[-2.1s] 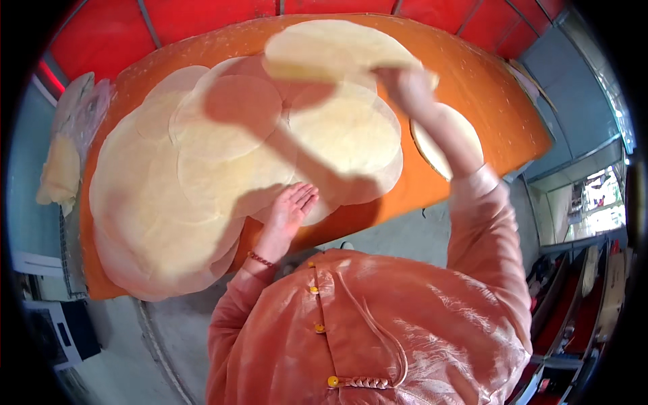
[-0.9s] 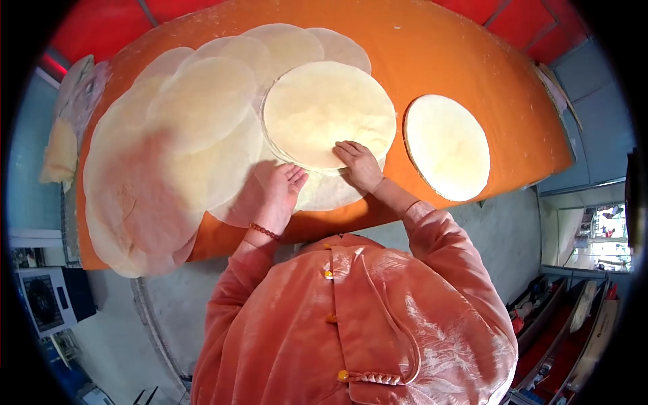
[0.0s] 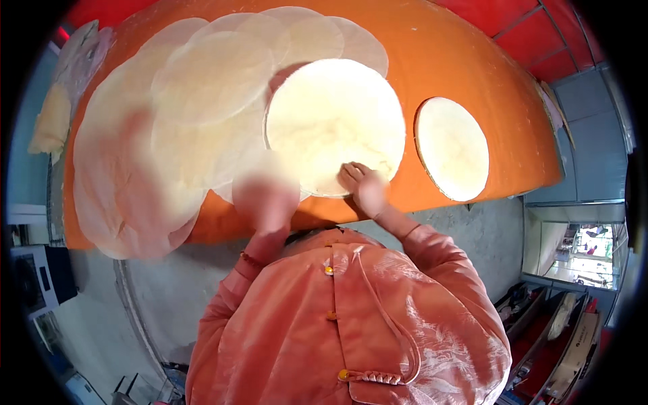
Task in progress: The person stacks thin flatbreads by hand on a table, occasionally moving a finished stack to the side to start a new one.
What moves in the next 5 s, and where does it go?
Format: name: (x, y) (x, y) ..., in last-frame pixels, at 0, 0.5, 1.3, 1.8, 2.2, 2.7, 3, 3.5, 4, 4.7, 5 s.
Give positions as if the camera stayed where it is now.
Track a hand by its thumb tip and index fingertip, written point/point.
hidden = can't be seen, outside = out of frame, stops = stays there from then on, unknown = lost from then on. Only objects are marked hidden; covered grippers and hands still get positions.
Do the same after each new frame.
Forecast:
stack of thin round flatbreads: (336, 127) (333, 129) (353, 104) (212, 16) (216, 65) (207, 75) (200, 63) (207, 113) (209, 121) (211, 120) (207, 106)
left hand: (281, 188)/(283, 187) (284, 175)/(296, 171) (240, 177)/(245, 172) (196, 134)/(199, 133) (198, 133)/(195, 132) (190, 130)/(195, 125) (174, 160)/(173, 156) (199, 192)/(193, 190) (194, 183)/(195, 182) (192, 178)/(199, 174) (179, 175)/(193, 166)
right hand: (351, 184)/(344, 172) (346, 188)/(342, 163) (395, 88)/(392, 79) (248, 42)/(237, 39) (242, 98)/(232, 92) (223, 120)/(213, 102) (223, 75)/(219, 70) (238, 152)/(225, 145) (233, 162)/(218, 152) (229, 175)/(216, 155) (215, 138)/(207, 120)

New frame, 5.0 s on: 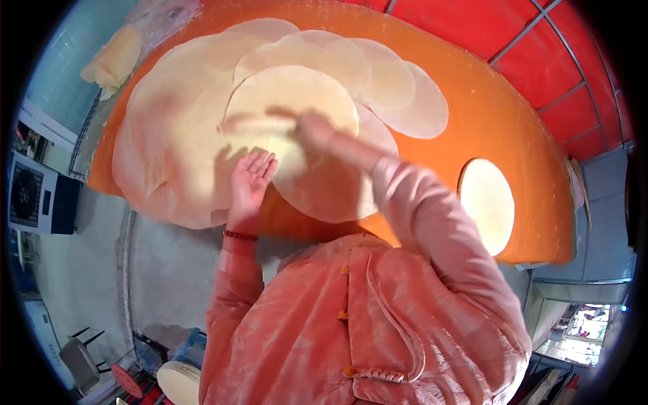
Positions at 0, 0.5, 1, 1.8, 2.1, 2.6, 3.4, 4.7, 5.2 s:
stack of thin round flatbreads: (292, 105) (342, 148) (337, 156) (337, 129) (365, 179) (366, 177) (364, 173) (363, 173) (407, 133)
left hand: (246, 157)/(261, 154) (286, 209)/(292, 207) (300, 205)/(312, 196) (284, 182)/(306, 186) (301, 195)/(326, 183) (315, 205)/(322, 196) (319, 206)/(324, 202) (323, 206)/(327, 197) (321, 201)/(324, 191)
right hand: (290, 137)/(286, 118) (358, 197)/(351, 183) (339, 217)/(336, 191) (374, 169)/(363, 161) (390, 228)/(379, 214) (329, 222)/(335, 191) (326, 214)/(329, 185) (323, 211)/(330, 205) (412, 92)/(408, 80)

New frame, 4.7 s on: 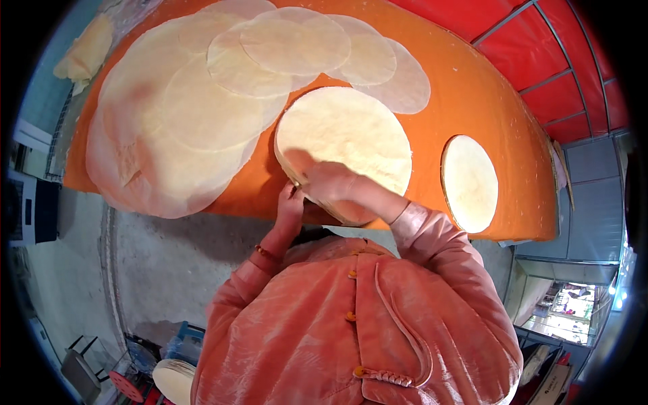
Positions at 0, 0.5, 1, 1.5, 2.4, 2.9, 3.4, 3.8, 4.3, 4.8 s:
stack of thin round flatbreads: (344, 150) (392, 107) (357, 126) (358, 138) (348, 150) (342, 157) (346, 156) (354, 157) (444, 160) (467, 186)
left hand: (304, 185)/(308, 175) (302, 179)/(305, 169) (288, 168)/(298, 171) (322, 180)/(324, 177) (279, 160)/(280, 150) (288, 171)/(282, 153) (284, 151)/(280, 148) (277, 152)/(285, 150) (372, 140)/(369, 122) (429, 169)/(424, 164)
right hand: (304, 190)/(312, 184) (397, 65)/(392, 54) (391, 166)/(391, 168) (387, 183)/(384, 179) (400, 166)/(397, 160) (393, 156)/(393, 161) (398, 162)/(392, 164) (391, 168)/(394, 165) (467, 164)/(469, 157) (482, 202)/(482, 200)

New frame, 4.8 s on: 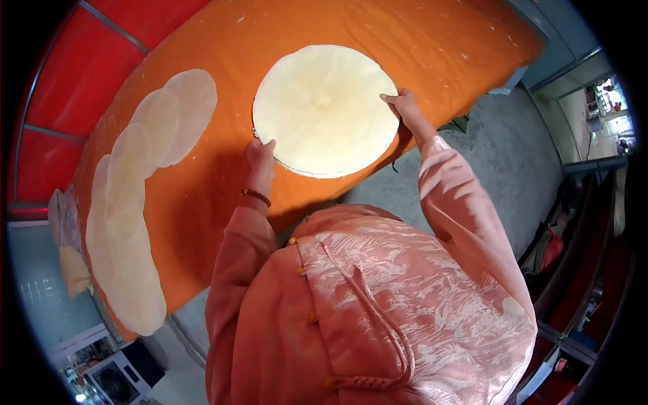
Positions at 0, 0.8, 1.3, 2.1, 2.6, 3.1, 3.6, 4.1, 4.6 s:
stack of thin round flatbreads: (325, 110) (326, 113) (326, 89) stops
small stack of thin round flatbreads: (127, 168) (127, 168) (127, 168) (122, 188) (149, 132) (149, 136) (148, 136) (143, 126) (179, 119)
left hand: (274, 140)/(271, 138) (278, 144)/(269, 142) (182, 221)/(179, 221) (184, 228)/(182, 228) stops
right hand: (381, 97)/(382, 94) (387, 107)/(400, 92) (293, 103)/(294, 97) (117, 166)/(115, 173) (176, 144)/(166, 141) (179, 153)/(162, 143) (170, 167)/(157, 154) (150, 145)/(154, 138) (210, 136)/(193, 129)

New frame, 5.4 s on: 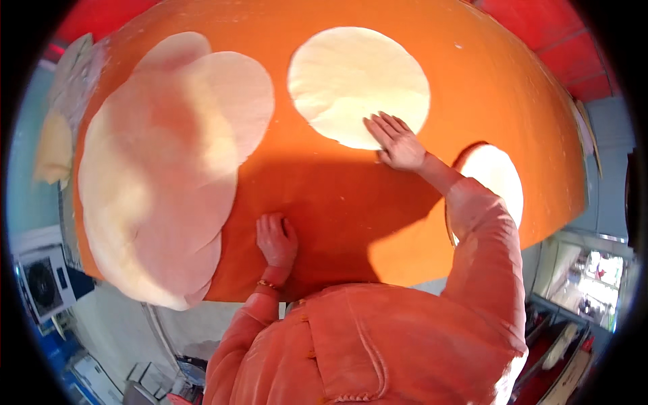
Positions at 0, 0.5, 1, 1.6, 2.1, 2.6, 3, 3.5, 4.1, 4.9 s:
small stack of thin round flatbreads: (358, 88) (339, 19) (209, 106) (198, 111) (179, 177) (174, 184) (177, 172) (250, 237) (265, 258) (117, 212)
single thin round flatbread: (172, 56) (172, 56) (172, 56) (172, 56) (172, 56) (172, 56) (172, 56) (172, 56) (177, 82) (173, 213)
left hand: (284, 221)/(281, 217) (290, 217)/(287, 214) (194, 182)/(195, 178) (189, 175)/(198, 159) (180, 255)/(178, 243) (171, 245)/(174, 243) (157, 234)/(166, 227) (137, 157)/(144, 156) (165, 127)/(164, 130) (163, 266)/(168, 264)
right hand: (382, 150)/(371, 120) outside (236, 149)/(225, 139) (220, 157)/(211, 137) (212, 221)/(204, 214) (203, 227)/(189, 213) (198, 218)/(199, 215) (308, 293)/(293, 283) (321, 320)/(314, 309) (151, 248)/(135, 213)

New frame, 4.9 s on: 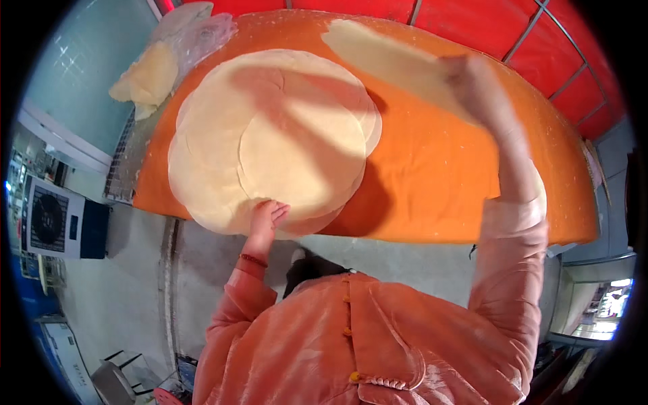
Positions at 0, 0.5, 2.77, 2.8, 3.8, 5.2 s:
small stack of thin round flatbreads: (405, 69) (314, 137) (248, 72) (251, 79) (230, 73) (237, 91)
single thin round flatbread: (302, 157) (299, 184) hidden hidden hidden hidden
left hand: (272, 201)/(278, 202) (286, 197)/(289, 197) (213, 160)/(212, 163) (216, 157)/(215, 160) (211, 158)/(218, 156) (212, 134)/(209, 139)
right hand: (449, 81)/(437, 70) (328, 174)/(321, 169) (280, 91)/(277, 83) (277, 109)/(274, 101) (261, 59)/(259, 60) (254, 118)/(247, 112)

